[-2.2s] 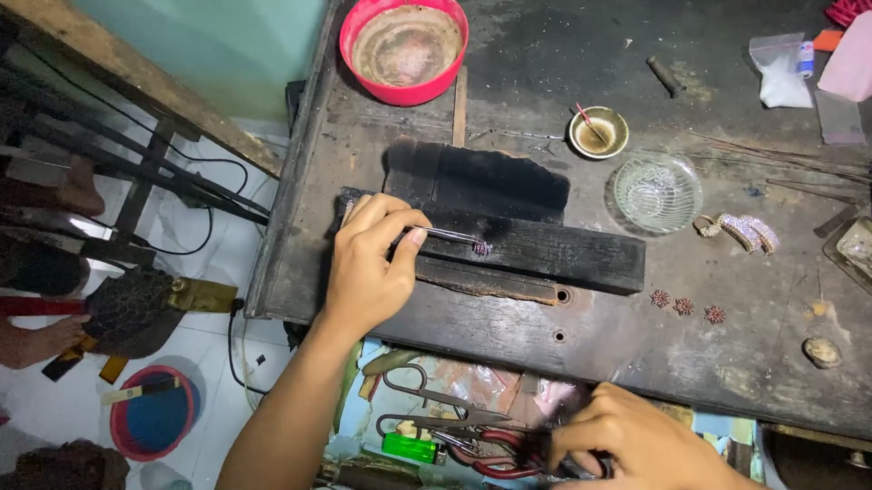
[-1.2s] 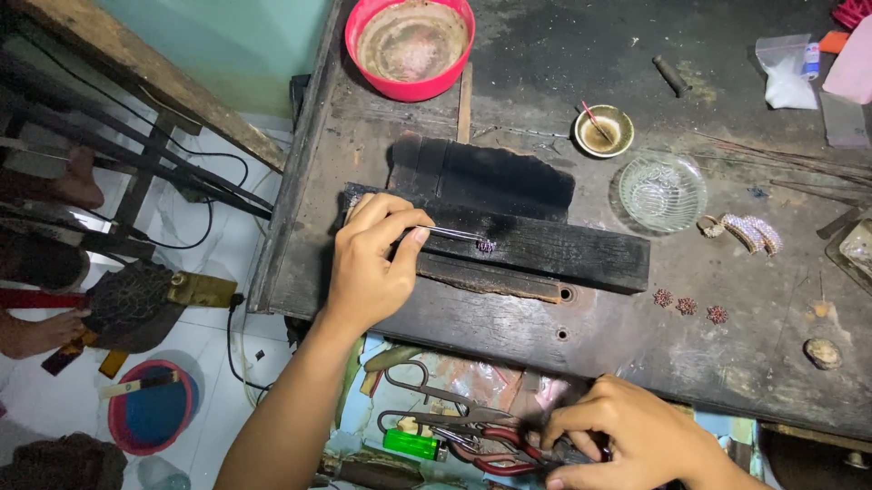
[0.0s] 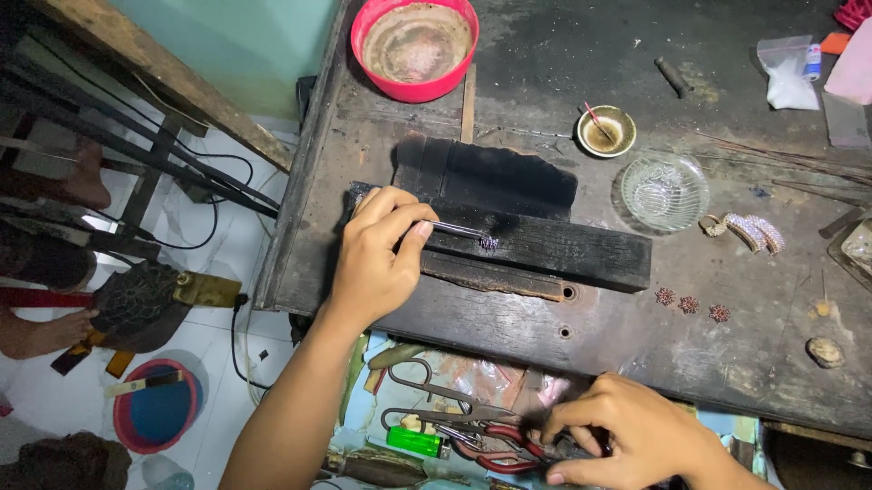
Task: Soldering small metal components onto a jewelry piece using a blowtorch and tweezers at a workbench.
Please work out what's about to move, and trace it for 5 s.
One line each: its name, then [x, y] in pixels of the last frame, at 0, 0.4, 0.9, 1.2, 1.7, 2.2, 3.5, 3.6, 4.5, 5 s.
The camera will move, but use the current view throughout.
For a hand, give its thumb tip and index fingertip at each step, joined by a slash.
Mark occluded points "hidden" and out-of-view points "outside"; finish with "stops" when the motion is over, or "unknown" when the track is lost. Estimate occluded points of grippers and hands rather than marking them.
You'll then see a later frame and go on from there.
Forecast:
metal tweezers: [443, 226] [444, 228] [444, 228] [443, 227] [444, 226] [445, 228] [446, 269] [449, 275] [466, 337] [492, 345]
ribbed clear glass dish: [664, 192] [664, 192] [664, 192] [664, 192] [664, 192] [664, 192] [664, 192] [664, 192] [620, 299] [566, 331]
left hand: [421, 222]/[434, 221] [425, 227]/[435, 223] [423, 225]/[434, 222] [421, 224]/[432, 223] [421, 222]/[434, 222] [421, 223]/[434, 223] [445, 276]/[437, 275] [452, 281]/[442, 280] [470, 336]/[465, 335] [504, 347]/[503, 341]
right hand: [545, 477]/[551, 451] [546, 477]/[551, 452] [544, 476]/[550, 453] [544, 476]/[550, 453] [544, 479]/[550, 452] [544, 477]/[548, 452] [686, 256]/[722, 148] [677, 259]/[711, 143] [595, 365]/[669, 233] [541, 373]/[613, 293]

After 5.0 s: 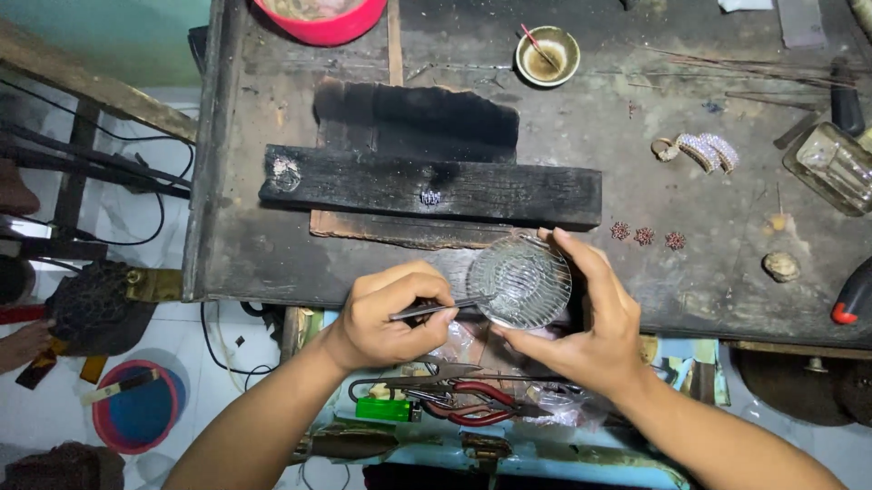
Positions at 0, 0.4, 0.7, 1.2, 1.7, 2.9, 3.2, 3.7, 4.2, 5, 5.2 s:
metal tweezers: [439, 308] [451, 308] [451, 307] [452, 307] [452, 305] [371, 220] stops
left hand: [451, 308]/[449, 303] [462, 310]/[460, 304] [461, 308]/[461, 305] [462, 309]/[463, 304] [461, 308]/[461, 305] [379, 213]/[372, 214] stops
right hand: [498, 329]/[562, 236] [496, 327]/[557, 241] [495, 328]/[554, 243] [495, 328]/[554, 246] [494, 328]/[552, 246] [495, 331]/[547, 241] stops

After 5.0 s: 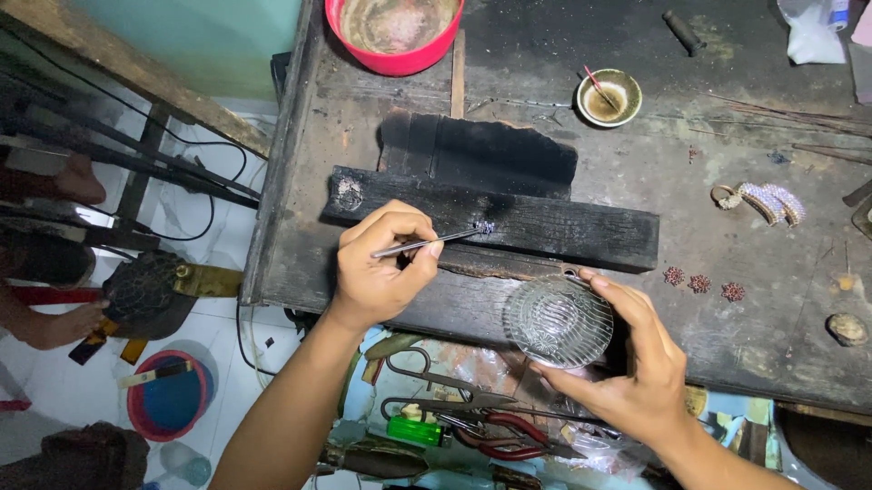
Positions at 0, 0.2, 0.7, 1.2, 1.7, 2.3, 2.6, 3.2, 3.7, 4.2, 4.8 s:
metal tweezers: [426, 242] [424, 243] [458, 310] [440, 311] stops
ribbed clear glass dish: [557, 321] [558, 322] [610, 315] [692, 165] [691, 149] stops
light blue workbench drawer: [518, 430] [518, 430] [518, 430] [518, 430] [534, 422] [541, 406] [544, 398] stops
green lighter: [416, 431] [416, 431] [416, 431] [416, 431] [416, 431] [416, 431] [416, 431] [416, 431] [416, 431] [416, 431] [437, 373]
bent-neck blowtorch: hidden hidden hidden hidden hidden hidden hidden hidden [17, 470] [310, 418] [578, 378]
left hand: [438, 241]/[430, 238] [435, 243]/[427, 242] [459, 320]/[457, 319] outside/[511, 471] [492, 470]/[481, 482] [525, 448]/[498, 427] [525, 421]/[500, 404] [203, 192]/[216, 182] [107, 469]/[106, 481] [380, 460]/[385, 438] [468, 396]/[440, 363]
right hand: [536, 367]/[598, 283] [537, 368]/[600, 283] [578, 371]/[676, 267] [652, 216]/[743, 118] [653, 193]/[736, 105] [654, 197]/[734, 98] [722, 175]/[796, 103] [770, 412]/[769, 400] outside/[485, 489] [431, 479]/[434, 442] [527, 455]/[521, 401]

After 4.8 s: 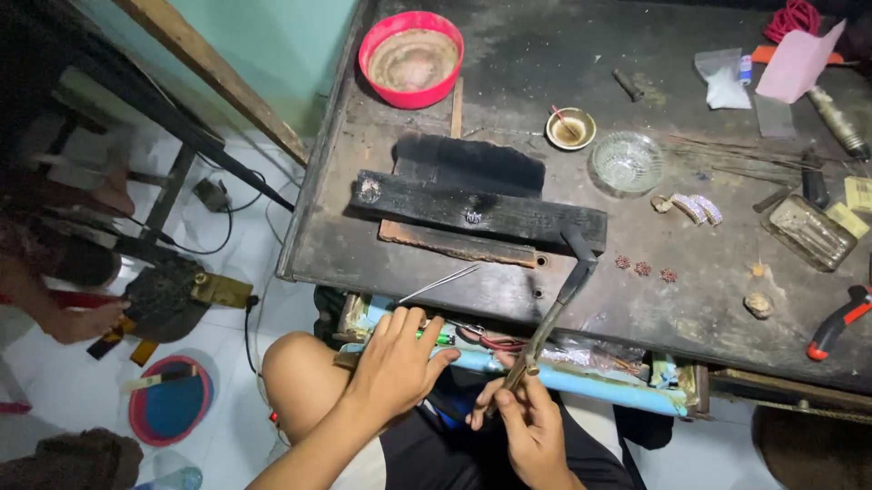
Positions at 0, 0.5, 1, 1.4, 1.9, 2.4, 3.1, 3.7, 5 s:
metal tweezers: [439, 283] [439, 283] [439, 283] [439, 283] [439, 283] [439, 283] [495, 264] [548, 247] [517, 254]
green lighter: [432, 335] [437, 339] [493, 290] [451, 327] [431, 323] stops
bent-neck blowtorch: [544, 331] [530, 331] [513, 343] [490, 332] [421, 297] [402, 298] [427, 304] stops
left hand: [457, 352]/[435, 327] [444, 345]/[437, 337] [483, 260]/[503, 299] [473, 309]/[452, 341] [421, 354]/[418, 337] [403, 342]/[388, 330] [422, 360]/[417, 345] [424, 363]/[418, 349] [425, 354]/[421, 341]
right hand: [502, 391]/[499, 351] [500, 406]/[528, 364] [489, 415]/[515, 367] [471, 411]/[500, 363] [433, 387]/[434, 329] [437, 345]/[427, 301] [441, 325]/[444, 330] [551, 259]/[553, 258] [524, 262]/[527, 258]

